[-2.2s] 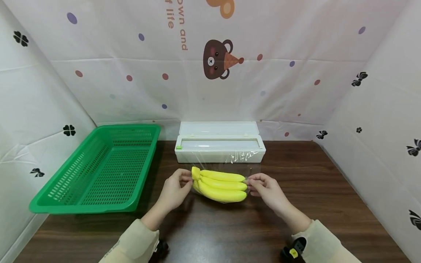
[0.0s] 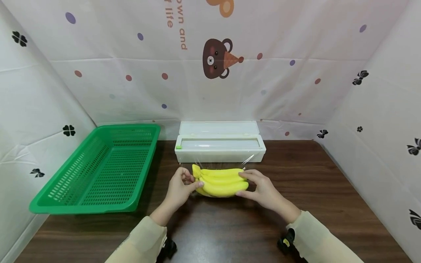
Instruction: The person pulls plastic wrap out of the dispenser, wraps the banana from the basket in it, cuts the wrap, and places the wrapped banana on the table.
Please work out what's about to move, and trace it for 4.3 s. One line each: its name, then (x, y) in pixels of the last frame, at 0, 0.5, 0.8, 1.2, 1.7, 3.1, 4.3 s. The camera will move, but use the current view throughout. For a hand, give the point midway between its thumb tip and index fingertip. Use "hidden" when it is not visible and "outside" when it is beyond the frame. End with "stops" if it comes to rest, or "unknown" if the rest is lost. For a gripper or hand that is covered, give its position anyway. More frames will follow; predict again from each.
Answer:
bunch of yellow bananas: (220, 182) (221, 181) (219, 180) (219, 179) (219, 179) (220, 173) (218, 170)
left hand: (197, 182) (197, 179) (196, 177) (196, 176) (196, 174) (199, 165) (197, 163)
right hand: (239, 186) (238, 184) (237, 179) (238, 175) (239, 175) (238, 161) (220, 177)

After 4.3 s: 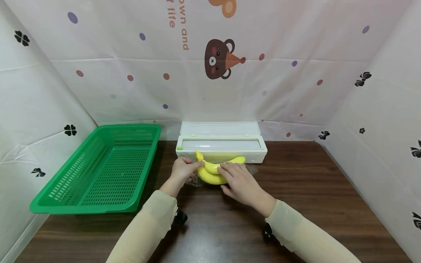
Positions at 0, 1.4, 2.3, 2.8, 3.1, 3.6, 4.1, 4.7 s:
left hand: (198, 164) (214, 173) (213, 172) (214, 172) (214, 174) (215, 175) (216, 176) (216, 180)
right hand: (221, 178) (225, 175) (226, 172) (227, 170) (227, 170) (227, 173) (228, 175) (229, 178)

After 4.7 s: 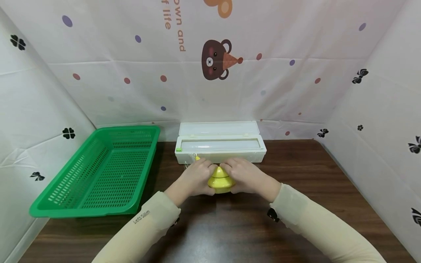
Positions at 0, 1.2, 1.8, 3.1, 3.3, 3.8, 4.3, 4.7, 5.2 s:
bunch of yellow bananas: (220, 178) (223, 189) (224, 195) (225, 198) (225, 198) (226, 203) (226, 200) (226, 198) (226, 195)
clear plastic wrap sheet: (221, 167) (223, 173) (223, 177) (224, 179) (224, 180) (225, 182) (224, 180) stops
left hand: (215, 181) (218, 192) (219, 197) (218, 200) (217, 202) (217, 206) (218, 203) (219, 198) (219, 188)
right hand: (228, 179) (230, 189) (232, 197) (232, 197) (232, 198) (233, 201) (232, 199) (232, 192) (234, 189)

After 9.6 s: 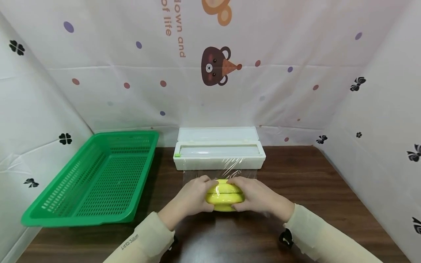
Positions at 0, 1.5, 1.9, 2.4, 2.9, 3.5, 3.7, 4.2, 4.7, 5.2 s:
bunch of yellow bananas: (224, 195) (225, 198) (225, 200) (225, 203) (225, 204) (225, 205) (225, 205) (225, 203) (224, 200) (224, 199)
left hand: (216, 197) (216, 199) (217, 200) (219, 202) (219, 204) (220, 204) (220, 205) (217, 198) (215, 196) (215, 194)

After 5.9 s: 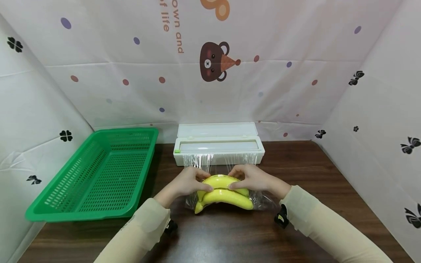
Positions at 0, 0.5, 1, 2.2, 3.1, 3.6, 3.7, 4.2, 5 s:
bunch of yellow bananas: (223, 191) (222, 189) (222, 187) (220, 184) stops
left hand: (213, 185) (212, 182) (211, 181) (207, 176) (207, 174) (206, 173) (206, 173) (200, 168) (193, 162)
right hand: (229, 184) (229, 181) (229, 180) (231, 174) (233, 171) (232, 170) (232, 170) (235, 168) (244, 164)

